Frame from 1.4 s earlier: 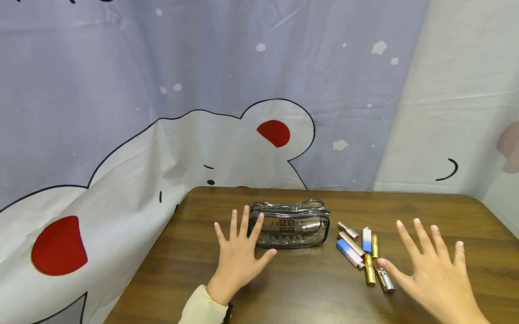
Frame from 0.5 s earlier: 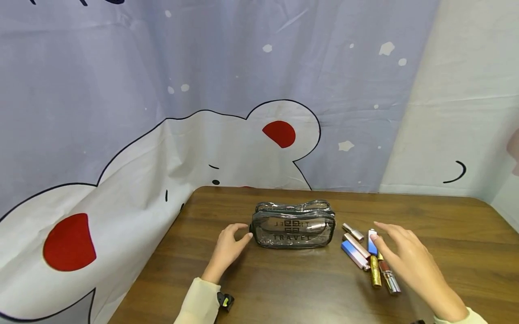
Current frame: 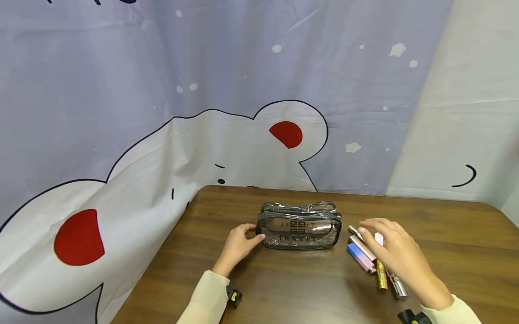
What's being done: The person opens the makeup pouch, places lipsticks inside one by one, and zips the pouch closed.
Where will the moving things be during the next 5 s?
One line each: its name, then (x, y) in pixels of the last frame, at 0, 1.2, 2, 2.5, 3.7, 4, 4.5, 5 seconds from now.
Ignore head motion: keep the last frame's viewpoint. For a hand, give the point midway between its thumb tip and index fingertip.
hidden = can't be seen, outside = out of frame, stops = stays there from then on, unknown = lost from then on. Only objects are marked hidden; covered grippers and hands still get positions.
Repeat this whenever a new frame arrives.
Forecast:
clear travel makeup pouch: (299, 226) (303, 223) (310, 229) (299, 230) stops
left hand: (261, 229) (269, 221) (291, 232) stops
right hand: (358, 226) (342, 218) (312, 226) (299, 226) (299, 227) (299, 229) (299, 228) (309, 224)

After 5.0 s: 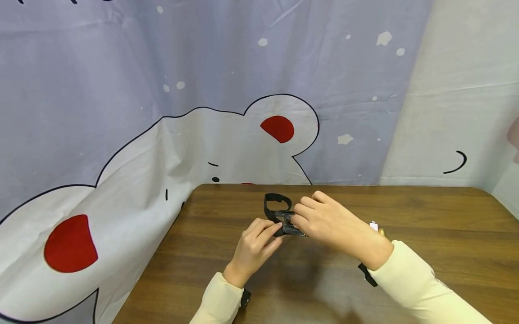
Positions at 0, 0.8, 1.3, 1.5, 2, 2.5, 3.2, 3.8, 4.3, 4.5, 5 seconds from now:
clear travel makeup pouch: (292, 224) (297, 224) (301, 224) (302, 225) (299, 227) (298, 231) (300, 236) (300, 238) stops
left hand: (282, 228) (279, 229) (278, 228) (276, 229) (274, 232) (273, 236) (269, 243) (266, 247) (264, 247) stops
right hand: (301, 219) (311, 219) (318, 216) (321, 216) (315, 215) (310, 216) (307, 220) (307, 220) (313, 220) (315, 220) (317, 222)

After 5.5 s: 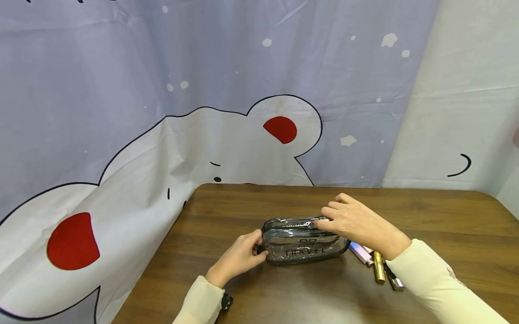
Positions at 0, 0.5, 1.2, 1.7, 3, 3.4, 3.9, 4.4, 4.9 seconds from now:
right hand: (324, 220) (326, 222) (337, 218) (344, 217) (358, 219) (362, 221) (360, 228) (357, 232) (355, 233)

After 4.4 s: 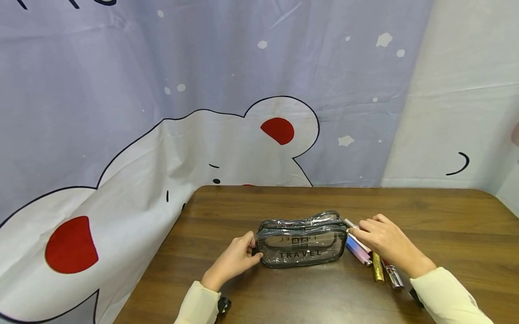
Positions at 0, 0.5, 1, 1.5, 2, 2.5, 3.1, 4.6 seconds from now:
right hand: (354, 232) (352, 233) (349, 234) (347, 232) (348, 217) (338, 216) (329, 222) (335, 217)

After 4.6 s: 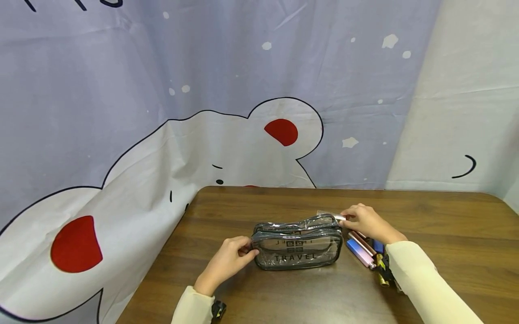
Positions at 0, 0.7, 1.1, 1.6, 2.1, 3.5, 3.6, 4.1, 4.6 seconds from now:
clear travel makeup pouch: (297, 245) (304, 244) (306, 243) stops
clear-capped silver lipstick: (332, 216) (345, 204) (343, 202) (331, 209) (326, 218) (322, 228) (322, 228) (298, 250) (298, 250)
left hand: (255, 251) (263, 247) (265, 246) stops
right hand: (338, 219) (354, 207) (352, 204) (342, 211) (336, 217) (331, 224) (330, 224) (331, 223) (335, 222)

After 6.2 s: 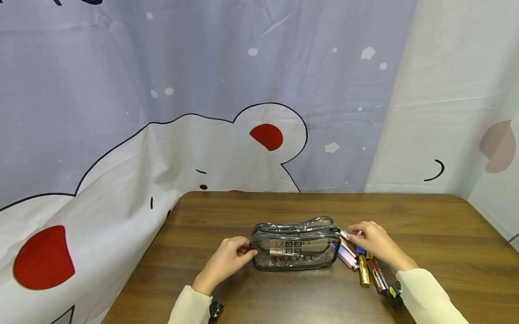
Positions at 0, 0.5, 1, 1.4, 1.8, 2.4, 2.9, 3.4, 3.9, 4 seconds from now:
short silver lipstick tube: (345, 234) (345, 235) (346, 235) (346, 236) (346, 234) (346, 228) (349, 219) (344, 212) (329, 215) (325, 217)
right hand: (346, 231) (343, 234) (343, 236) (344, 238) (345, 234) (350, 230) (354, 222) (351, 214) (336, 217) (332, 219)

